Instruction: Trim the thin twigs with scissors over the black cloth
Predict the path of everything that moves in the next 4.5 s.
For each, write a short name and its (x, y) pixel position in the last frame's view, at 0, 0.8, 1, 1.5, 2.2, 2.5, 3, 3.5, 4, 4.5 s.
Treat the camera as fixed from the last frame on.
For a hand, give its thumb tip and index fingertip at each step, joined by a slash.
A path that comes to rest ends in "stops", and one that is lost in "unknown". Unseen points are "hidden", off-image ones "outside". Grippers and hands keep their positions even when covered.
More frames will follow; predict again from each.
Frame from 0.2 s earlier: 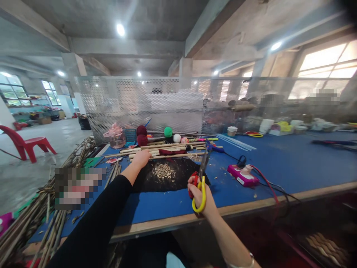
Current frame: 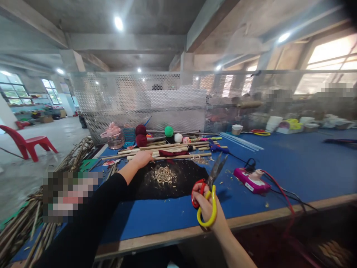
red and yellow handled scissors: (209, 191) (210, 191) (210, 191) (210, 191) (209, 191) (209, 190) (207, 190) (185, 197) (177, 169) (168, 174)
short thin twig: hidden hidden (152, 159) (154, 163) (177, 181) (168, 159) (152, 154) (138, 166) (147, 162) (157, 174)
left hand: (152, 160)/(151, 160) (150, 161)/(150, 163) (152, 161)/(153, 162) (153, 167)/(153, 169) (174, 183)/(171, 184) (166, 163)/(166, 163) (156, 155)/(155, 155) (144, 167)/(144, 168) (150, 163)/(151, 163) (157, 169)/(157, 170)
right hand: (193, 192)/(195, 191) (192, 192)/(194, 192) (192, 192)/(194, 192) (193, 193)/(194, 192) (193, 192)/(194, 192) (193, 193)/(194, 192) (193, 196)/(194, 191) (172, 206)/(182, 199) (170, 170)/(176, 172) (161, 181)/(171, 174)

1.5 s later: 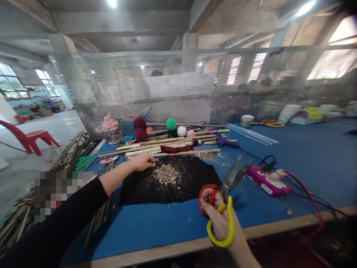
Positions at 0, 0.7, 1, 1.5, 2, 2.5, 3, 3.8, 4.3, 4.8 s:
red and yellow handled scissors: (223, 198) (221, 198) (221, 197) (220, 196) (193, 206) (182, 170) (171, 175) (169, 178) stops
short thin twig: (155, 161) (181, 182) (170, 157) (152, 152) (136, 167) (146, 161) (158, 177) (159, 179) (158, 179) (161, 180)
left hand: (154, 166)/(154, 167) (177, 185)/(175, 186) (168, 162)/(168, 162) (156, 154)/(156, 153) (143, 168)/(143, 169) (149, 163)/(151, 162) (158, 172)/(158, 170) (164, 180)/(164, 173) (163, 179)/(164, 172) (165, 181)/(167, 172)
right hand: (201, 200)/(203, 197) (201, 199)/(202, 197) (201, 200)/(202, 197) (202, 204)/(202, 197) (177, 216)/(188, 208) (174, 172)/(180, 172) (163, 184)/(174, 174) (161, 189)/(173, 176) (160, 189)/(173, 180) (161, 190)/(171, 176)

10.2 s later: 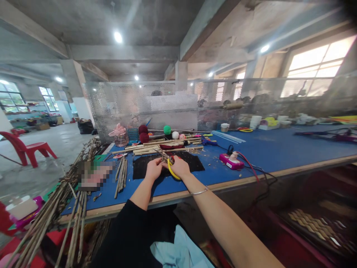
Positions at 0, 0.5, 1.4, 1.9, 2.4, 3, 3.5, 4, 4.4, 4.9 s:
left hand: (164, 164)/(167, 158) (161, 163)/(165, 159) (160, 160)/(163, 157) (163, 162)/(164, 158) (163, 161)/(164, 158) (164, 162)/(165, 160) (162, 162)/(165, 159) (165, 159)/(163, 156) (164, 158)/(163, 159) (162, 157)/(161, 159)

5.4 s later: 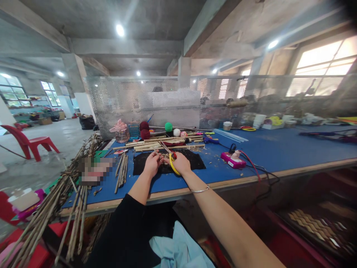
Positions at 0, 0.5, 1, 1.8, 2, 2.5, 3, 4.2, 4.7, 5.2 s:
short thin twig: (160, 156) (160, 156) (161, 156) (159, 157) (159, 157) (159, 157) (159, 158) (156, 156) (152, 152) (152, 152)
left hand: (161, 155)/(159, 151) (160, 154)/(160, 152) (160, 154)/(160, 152) (157, 153)/(157, 153) (156, 154)/(157, 153) (158, 154)/(157, 153) (159, 155)/(159, 154) (158, 151)/(156, 154) (155, 149)/(153, 153) (153, 150)/(151, 151)
right hand: (166, 160)/(173, 158) (169, 162)/(172, 158) (170, 161)/(173, 157) (172, 162)/(174, 157) (172, 163)/(173, 159) (172, 163)/(173, 160) (175, 164)/(173, 161) (173, 160)/(175, 160) (165, 162)/(172, 159) (163, 163)/(171, 161)

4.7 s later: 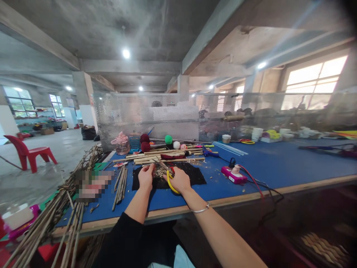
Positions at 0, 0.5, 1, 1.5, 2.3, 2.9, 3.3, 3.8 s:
short thin twig: (152, 166) (152, 166) (152, 166) (157, 167) (158, 169) stops
left hand: (155, 163)/(153, 167) (153, 164)/(151, 164) (155, 164)/(154, 165) (160, 167)/(159, 168) (161, 169)/(160, 166) (163, 171)/(162, 167) stops

